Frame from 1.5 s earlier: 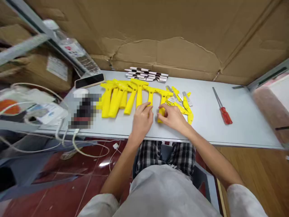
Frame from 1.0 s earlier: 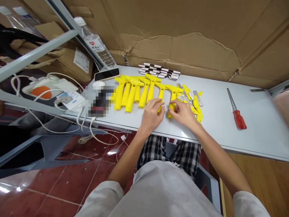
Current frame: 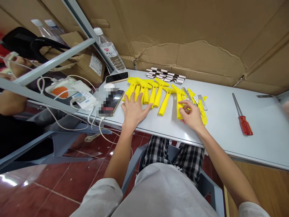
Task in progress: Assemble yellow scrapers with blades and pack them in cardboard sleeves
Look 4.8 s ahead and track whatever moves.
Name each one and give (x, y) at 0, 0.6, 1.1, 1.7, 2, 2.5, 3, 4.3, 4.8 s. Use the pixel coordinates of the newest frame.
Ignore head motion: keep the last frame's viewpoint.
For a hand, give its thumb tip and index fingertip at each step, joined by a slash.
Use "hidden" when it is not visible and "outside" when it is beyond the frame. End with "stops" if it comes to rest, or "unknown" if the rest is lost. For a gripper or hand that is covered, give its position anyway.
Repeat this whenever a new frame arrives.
yellow scraper handle: (179, 102) (180, 116) (173, 122) (172, 123) (172, 123) (172, 124) (176, 120) (180, 116) (179, 118)
left hand: (151, 104)/(142, 94) (178, 121)/(172, 109) (177, 121)/(171, 109) (175, 122)/(173, 110) (177, 121)/(173, 109) (178, 122)/(174, 111) (181, 118)/(178, 110) (193, 111)/(188, 107) (190, 103)/(186, 105)
right hand: (179, 109)/(178, 104) (182, 134)/(178, 125) (198, 127)/(196, 125) (205, 110)/(201, 109) (196, 105)/(195, 104) (191, 103)/(191, 101) (192, 102)/(191, 103) (189, 97)/(192, 103) (187, 103)/(187, 103)

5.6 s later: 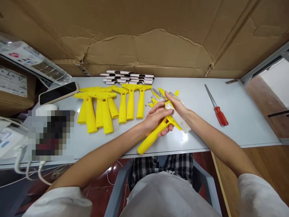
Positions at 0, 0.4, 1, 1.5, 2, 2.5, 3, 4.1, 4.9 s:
yellow scraper handle: (158, 130) (155, 128) (156, 122) (157, 123) (157, 126) (154, 126) (155, 129) (156, 128) (159, 134)
metal scraper blade: (178, 118) (171, 112) (159, 102) (159, 103) (161, 102) (161, 104) (162, 106) (175, 96) (168, 114)
left hand: (175, 109)/(174, 121) (171, 106)/(167, 113) (163, 101)/(159, 103) (169, 107)/(163, 109) (167, 108)/(165, 109) (164, 105)/(164, 108) (167, 111)/(164, 110) (168, 113)/(164, 113) (173, 124)/(168, 123)
right hand: (162, 89)/(150, 115) (167, 90)/(155, 101) (165, 106)/(165, 105) (165, 107)/(166, 105) (166, 107)/(171, 106) (168, 110)/(166, 107) (167, 111)/(167, 108) (180, 99)/(184, 88) (163, 114)/(164, 109)

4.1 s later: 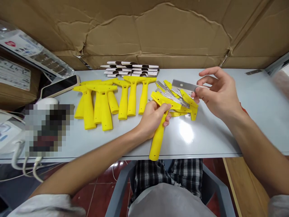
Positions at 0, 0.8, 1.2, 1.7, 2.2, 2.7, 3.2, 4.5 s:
yellow scraper handle: (160, 126) (164, 133) (163, 134) (162, 132) (162, 131) (162, 130) (161, 129) (181, 116)
metal scraper blade: (186, 86) (176, 110) (174, 108) (173, 105) (169, 105) (169, 103) (167, 102) (182, 85)
left hand: (175, 107)/(171, 107) (182, 122)/(176, 120) (177, 112)/(174, 115) (174, 107)/(173, 111) (176, 106)/(176, 110) (174, 105)/(175, 109) (170, 102)/(172, 107) (167, 104)/(171, 101)
right hand: (192, 90)/(197, 77) (169, 108)/(170, 104) (167, 107)/(169, 104) (174, 103)/(174, 104) (173, 108)/(174, 107) (173, 112)/(172, 108) (172, 112)/(178, 116) (187, 88)/(195, 97)

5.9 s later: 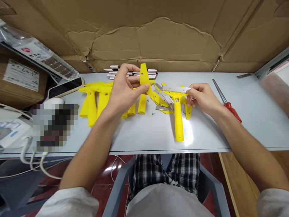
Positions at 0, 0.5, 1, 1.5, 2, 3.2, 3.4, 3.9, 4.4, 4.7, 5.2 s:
yellow scraper handle: (178, 113) (173, 118) (173, 118) (172, 119) (173, 120) (174, 121) stops
metal scraper blade: (177, 89) (170, 95) (172, 95) (173, 97) (173, 98) (173, 99) (173, 100) (172, 99) stops
yellow scraper cover plate: (147, 84) (158, 86) (170, 94) (170, 95) (169, 95) (168, 97) (168, 98) (166, 96) (165, 93) (170, 100) (169, 103)
left hand: (153, 87)/(144, 73) (151, 80)/(150, 82) (161, 91)/(160, 89) (164, 95)/(162, 89) (165, 97)/(164, 93) (164, 101)/(164, 96) (163, 102)/(164, 97) (162, 100)/(164, 95) (159, 93)/(158, 91) (166, 98)/(164, 98) (168, 102)/(166, 101)
right hand: (185, 93)/(189, 98) (178, 98)/(183, 103) (177, 97)/(184, 102) (176, 97)/(182, 103) (176, 96)/(179, 101) (175, 98)/(178, 103) (175, 100)/(179, 104) (175, 99)/(179, 104) (174, 99)/(179, 104) stops

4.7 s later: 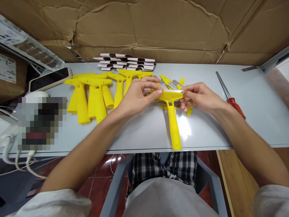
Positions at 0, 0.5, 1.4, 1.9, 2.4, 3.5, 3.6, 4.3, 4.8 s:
yellow scraper handle: (173, 119) (174, 120) (174, 116) (167, 121) (161, 121) (143, 101) (143, 101) (156, 116) (160, 125)
metal scraper blade: (172, 91) (172, 92) (172, 85) (169, 91) (169, 93) (142, 68) (142, 68) (164, 89) (173, 99)
yellow scraper cover plate: (170, 95) (170, 98) (171, 92) (167, 96) (167, 98) (142, 73) (142, 74) (162, 94) (170, 104)
left hand: (166, 92)/(163, 93) (168, 97)/(166, 95) (169, 88)/(167, 96) (174, 99)/(175, 106) (170, 100)/(167, 105) (144, 69)/(141, 79) (144, 70)/(142, 79) (166, 97)/(165, 107) (175, 109)/(169, 119)
right hand: (176, 94)/(179, 98) (175, 94)/(178, 100) (177, 92)/(182, 95) (173, 100)/(177, 101) (186, 93)/(184, 94) (174, 98)/(167, 100) (177, 93)/(170, 96) (174, 93)/(170, 96) (173, 89)/(170, 91)

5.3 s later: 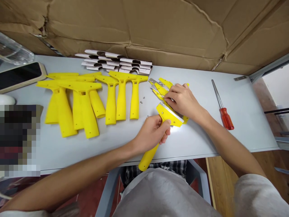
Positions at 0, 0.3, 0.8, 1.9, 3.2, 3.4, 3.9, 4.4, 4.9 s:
yellow scraper handle: (157, 138) (157, 138) (156, 137) (159, 121) (159, 124) (164, 127) (160, 134) (158, 135) (156, 137)
metal scraper blade: (172, 112) (172, 112) (171, 111) (163, 94) (167, 96) (170, 101) (165, 110) (162, 112) (165, 115)
yellow scraper cover plate: (169, 116) (169, 116) (168, 115) (164, 99) (165, 102) (167, 105) (164, 114) (161, 116) (164, 119)
left hand: (172, 122)/(168, 133) (171, 121)/(168, 133) (170, 121)/(167, 132) (167, 102)/(166, 112) (167, 103)/(169, 115) (173, 116)/(168, 118) (163, 136)/(158, 116) (159, 137)/(159, 125) (156, 137)/(156, 119)
right hand: (166, 97)/(166, 100) (171, 97)/(170, 99) (165, 109)/(165, 110) (159, 96)/(162, 96) (172, 111)/(174, 107) (175, 112)/(177, 109) (170, 120)/(173, 112) (167, 121)/(170, 108) (186, 114)/(188, 105)

